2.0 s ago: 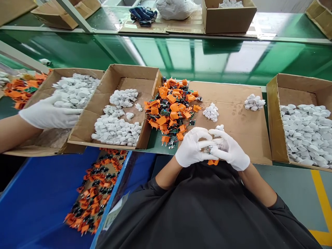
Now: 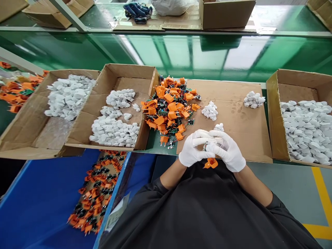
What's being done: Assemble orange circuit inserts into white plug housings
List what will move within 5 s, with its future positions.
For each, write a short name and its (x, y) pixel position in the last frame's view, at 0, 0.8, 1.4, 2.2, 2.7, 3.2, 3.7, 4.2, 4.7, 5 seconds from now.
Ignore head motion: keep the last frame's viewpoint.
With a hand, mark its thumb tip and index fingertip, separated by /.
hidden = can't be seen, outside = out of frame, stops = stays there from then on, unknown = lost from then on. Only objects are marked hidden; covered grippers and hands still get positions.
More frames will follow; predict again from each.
orange plug insert with circuit board: (211, 163) (212, 161) (214, 159) (215, 163) (221, 153) (216, 160) (213, 159) (217, 162) (218, 155) (213, 154)
left hand: (216, 159)/(215, 144) (216, 155)/(216, 145) (216, 155)/(218, 143) (214, 161)/(213, 144) (210, 151)/(211, 145) (211, 151)/(210, 142) (211, 153)/(210, 146) (213, 149)/(212, 146) (215, 154)/(214, 135) (214, 145)/(213, 136)
right hand: (210, 147)/(208, 134) (209, 154)/(207, 140) (212, 153)/(208, 136) (209, 154)/(207, 137) (207, 151)/(207, 140) (211, 150)/(207, 138) (210, 150)/(209, 141) (212, 146)/(212, 143) (213, 137)/(212, 134) (213, 136)/(213, 138)

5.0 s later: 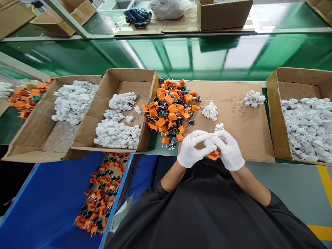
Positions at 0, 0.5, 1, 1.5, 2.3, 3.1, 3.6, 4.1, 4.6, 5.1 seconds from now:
orange plug insert with circuit board: (213, 154) (211, 153) (212, 155) (213, 155) (213, 158) (213, 151) (215, 156) (211, 164) stops
small white plastic housing: (209, 142) (207, 144) (210, 146) (211, 145) (206, 149) (208, 142) (209, 143) (209, 150) stops
left hand: (214, 145)/(213, 136) (214, 148)/(212, 136) (215, 148)/(215, 140) (213, 145)/(214, 139) (215, 156)/(211, 139) (213, 145)/(212, 134) (215, 155)/(213, 139) (216, 159)/(211, 150) (214, 155)/(209, 151) (217, 157)/(213, 150)
right hand: (212, 136)/(213, 138) (211, 143)/(212, 137) (208, 145)/(212, 136) (209, 144)/(209, 136) (210, 142)/(207, 137) (214, 140)/(209, 131) (209, 145)/(207, 134) (206, 151)/(202, 137) (207, 155)/(202, 140) (208, 150)/(203, 140)

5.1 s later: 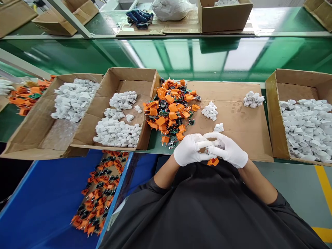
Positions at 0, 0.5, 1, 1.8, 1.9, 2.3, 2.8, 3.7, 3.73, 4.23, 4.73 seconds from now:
orange plug insert with circuit board: (213, 161) (212, 157) (210, 159) (209, 158) (210, 158) (209, 157) (208, 154) (207, 129) (207, 128) (215, 88) (224, 72)
small white plastic housing: (210, 149) (208, 144) (209, 147) (210, 146) (210, 146) (211, 145) (208, 144) (206, 120) (205, 120) (215, 79) (224, 66)
left hand: (217, 156)/(213, 149) (217, 153)/(212, 138) (216, 154)/(217, 135) (215, 151)/(217, 143) (215, 152)/(217, 143) (217, 151)/(216, 136) (214, 151)/(214, 141) (208, 141)/(208, 125) (208, 141)/(208, 125) (207, 140)/(207, 126) (208, 140)/(212, 131)
right hand: (208, 149)/(203, 139) (211, 144)/(205, 132) (208, 143)/(203, 133) (206, 149)/(203, 133) (207, 149)/(203, 134) (211, 144)/(204, 132) (209, 145)/(205, 131) (208, 122)/(207, 117) (208, 122)/(207, 116) (218, 78)/(220, 78) (223, 57)/(223, 58)

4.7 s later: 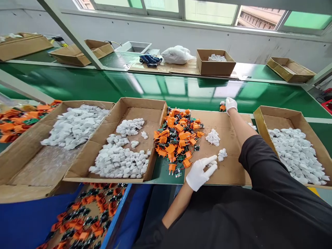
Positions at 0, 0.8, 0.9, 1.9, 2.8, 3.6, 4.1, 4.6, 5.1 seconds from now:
orange plug insert with circuit board: (223, 107) (141, 112) stops
orange plug insert with circuit board: hidden hidden hidden hidden hidden (216, 158) (222, 166) stops
small white plastic housing: (223, 103) (146, 109) stops
left hand: (215, 167)/(218, 157) (223, 163)/(222, 154) (223, 163)/(223, 156) (223, 165)/(226, 158) (203, 156)/(203, 150) (216, 154)/(211, 141) (225, 162)/(216, 153) (223, 162)/(217, 158) (221, 164)/(216, 155)
right hand: (220, 96)/(220, 96) (223, 160)/(224, 159) (225, 159)/(225, 158) (247, 136)/(246, 133) (226, 165)/(224, 160) (226, 164)/(224, 158) (225, 162)/(224, 157) (225, 160)/(224, 156) (222, 161)/(222, 155)

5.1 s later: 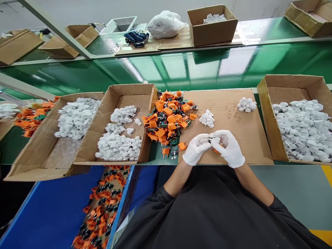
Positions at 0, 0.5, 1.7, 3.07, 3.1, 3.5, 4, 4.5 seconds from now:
orange plug insert with circuit board: (214, 149) (214, 149) (211, 143) (208, 152) (210, 155) (212, 158) (214, 161) (213, 166)
small white plastic housing: (215, 141) (214, 141) (207, 135) (209, 140) (210, 140) (207, 145) (211, 152) (210, 154)
left hand: (211, 145)/(208, 137) (210, 146)/(207, 136) (204, 141)/(207, 134) (205, 142)/(209, 135) (208, 145)/(209, 136) (210, 154)/(206, 143) (216, 159)/(211, 146) (215, 160)/(209, 150)
right hand: (212, 142)/(213, 136) (212, 144)/(210, 136) (205, 145)/(206, 135) (208, 144)/(205, 137) (208, 144)/(205, 137) (209, 148)/(205, 142) (212, 155)/(208, 142) (210, 160)/(203, 145)

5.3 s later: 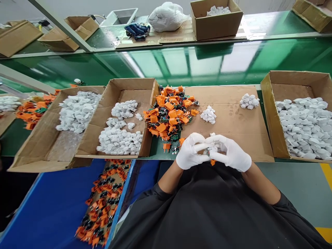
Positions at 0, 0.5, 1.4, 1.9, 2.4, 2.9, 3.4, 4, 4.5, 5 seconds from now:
orange plug insert with circuit board: (213, 160) (211, 158) (213, 156) (219, 150) (218, 150) (218, 160) (219, 158) (217, 163) (216, 163) (217, 160)
right hand: (209, 155)/(204, 144) (210, 154)/(205, 143) (209, 148)/(205, 137) (206, 153)/(205, 136) (208, 155)/(205, 138) (210, 152)/(206, 142) (209, 143)/(206, 135) (209, 157)/(204, 143) (210, 158)/(203, 143) (210, 154)/(205, 143)

